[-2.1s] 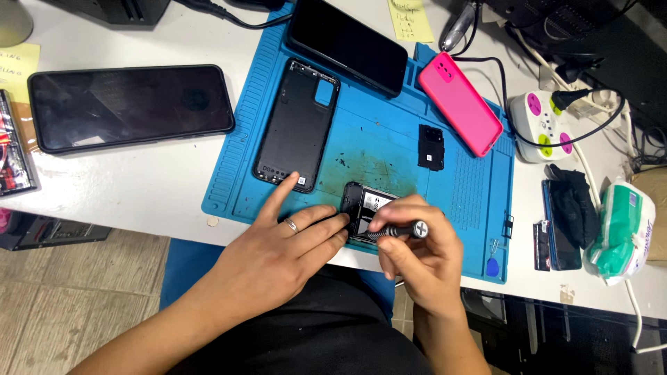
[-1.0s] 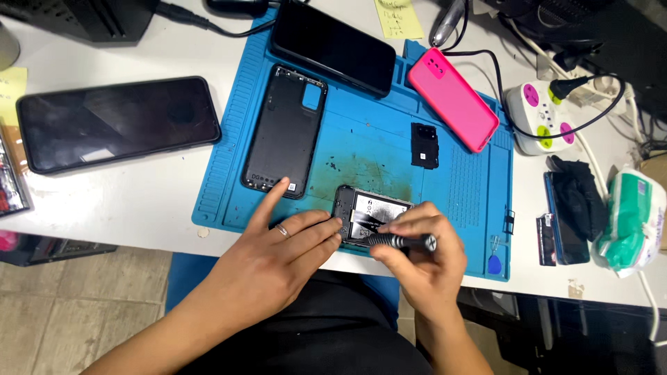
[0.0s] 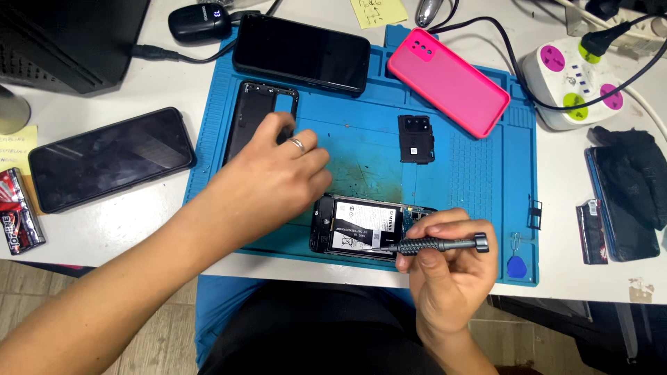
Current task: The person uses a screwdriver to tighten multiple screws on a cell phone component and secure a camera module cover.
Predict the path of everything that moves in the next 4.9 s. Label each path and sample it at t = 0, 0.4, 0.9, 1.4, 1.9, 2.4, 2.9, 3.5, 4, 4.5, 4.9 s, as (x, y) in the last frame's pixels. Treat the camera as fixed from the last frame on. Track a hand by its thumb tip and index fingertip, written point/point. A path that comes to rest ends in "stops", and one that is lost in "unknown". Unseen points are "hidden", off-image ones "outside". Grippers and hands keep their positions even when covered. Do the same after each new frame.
metal precision screwdriver: (429, 245) (434, 243) (440, 234) (465, 235) (445, 235) (441, 238) (438, 239) (439, 240) (369, 218) (354, 212) (354, 211)
left hand: (306, 162)/(305, 183) (323, 187)/(316, 195) (288, 223)/(287, 227) (215, 192)/(214, 197) (259, 213)/(262, 212) (308, 219)/(308, 225) (308, 216)/(309, 222) (305, 212)/(298, 222) (292, 241)/(297, 230) (287, 245)/(291, 236) (290, 245)/(292, 235)
right hand: (429, 249)/(441, 236) (433, 245)/(443, 236) (438, 236)/(448, 226) (485, 236)/(489, 227) (460, 238)/(468, 227) (448, 240)/(456, 232) (443, 239)/(454, 232) (446, 242)/(454, 232) (369, 223)/(374, 208) (350, 213)/(357, 205) (351, 213)/(358, 205)

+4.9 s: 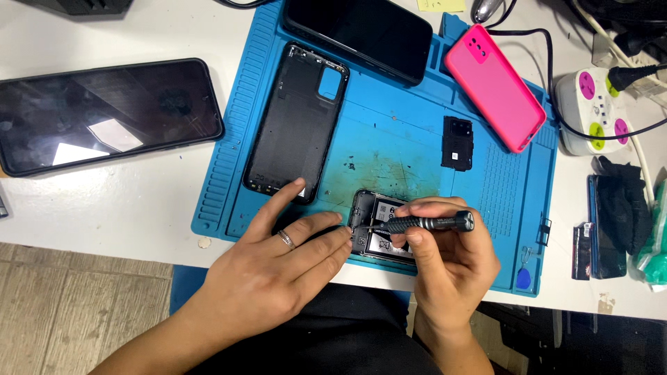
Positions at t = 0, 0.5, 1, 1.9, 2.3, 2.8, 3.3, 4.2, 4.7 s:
metal precision screwdriver: (415, 223) (415, 221) (403, 222) (406, 220) (395, 220) (397, 229) (404, 221) (518, 238) (572, 263)
left hand: (350, 255)/(348, 243) (348, 254)/(346, 245) (346, 256)/(346, 244) (344, 257)/(344, 246) (344, 257)/(345, 244) (343, 258)/(346, 244) (347, 257)/(346, 245) (366, 269)/(372, 253) (381, 262)/(379, 236)
right hand: (414, 226)/(417, 216) (414, 221)/(420, 214) (424, 222)/(397, 211) (395, 228)/(419, 221) (393, 226)/(405, 205) (388, 238)/(401, 230) (388, 226)/(417, 219) (531, 239)/(539, 238) (575, 255)/(584, 262)

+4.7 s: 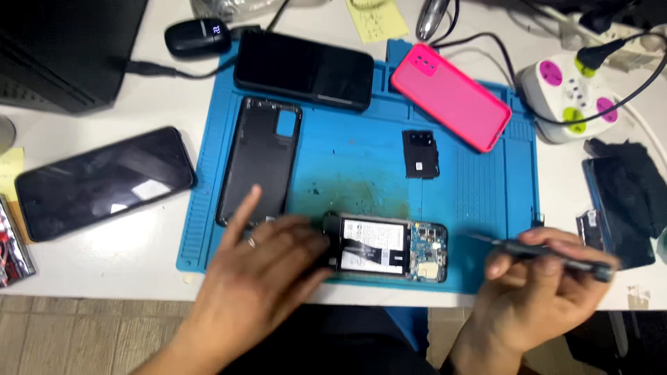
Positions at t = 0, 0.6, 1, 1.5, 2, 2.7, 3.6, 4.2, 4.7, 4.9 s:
metal precision screwdriver: (537, 253) (544, 251) (525, 243) (518, 233) (511, 232) (510, 230) (501, 236) (485, 221) stops
black camera module cover: (420, 154) (420, 154) (420, 154) (420, 154) (420, 154) (417, 158) (424, 256) (431, 253) (424, 249) (422, 248)
opened phone with exposed battery: (386, 248) (375, 242) (371, 240) (359, 239) (367, 245) stops
left hand: (335, 275)/(329, 250) (259, 258)/(332, 217) (347, 283)/(373, 219) (345, 283)/(369, 221) (403, 177)/(427, 121) (398, 184)/(418, 128) (401, 286)/(424, 242) (411, 279)/(418, 259) (412, 274)/(413, 261) (408, 281)/(409, 263)
right hand: (537, 244)/(550, 250) (563, 251)/(569, 255) (548, 247)/(557, 246) (532, 242)/(555, 243) (509, 230)/(525, 236) (514, 232)/(529, 237) (506, 235)/(520, 235) (448, 258)/(463, 239) (417, 273)/(428, 236) (416, 271)/(427, 236)

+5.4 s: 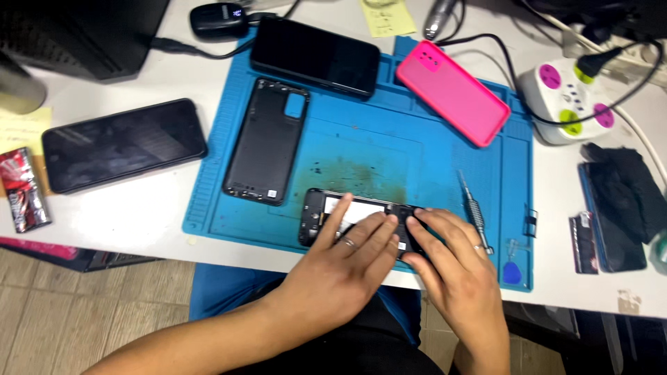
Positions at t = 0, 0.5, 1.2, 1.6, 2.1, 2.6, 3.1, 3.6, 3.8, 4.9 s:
metal precision screwdriver: (475, 211) (475, 211) (475, 211) (475, 211) (475, 211) (475, 211) (475, 211) (475, 211) (474, 212) (448, 182)
black camera module cover: (406, 228) (405, 229) (423, 229) (432, 229) (435, 229) (433, 230) (436, 230) (433, 230) (422, 230) (404, 221)
left hand: (387, 259)/(394, 240) (309, 161)/(313, 158) (349, 169)/(352, 171) (392, 202)/(392, 202) (395, 205)/(394, 205) (395, 209)/(396, 207) (389, 217)/(396, 205) (421, 275)/(416, 245) (421, 289)/(410, 251) (394, 268)/(406, 238)
right hand: (402, 257)/(407, 221) (404, 257)/(409, 221) (409, 255)/(417, 221) (408, 255)/(422, 220) (406, 254)/(420, 221) (406, 255)/(421, 221) (409, 255)/(422, 222) (427, 254)/(442, 218) (456, 216)/(480, 209) (449, 180)/(440, 171)

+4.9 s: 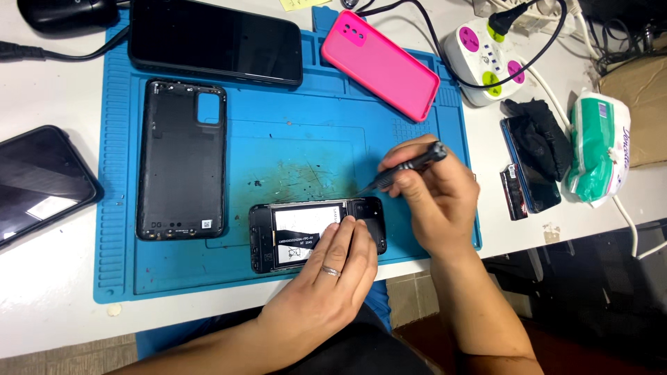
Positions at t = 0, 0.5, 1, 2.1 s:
metal precision screwdriver: (401, 170) (397, 177) (394, 177) (389, 178)
left hand: (365, 269)/(369, 234) (366, 267)/(369, 230) (365, 267)/(369, 232) (385, 283)/(374, 232)
right hand: (405, 171)/(392, 160) (391, 174)/(382, 171) (389, 177)/(381, 172) (399, 176)/(377, 164)

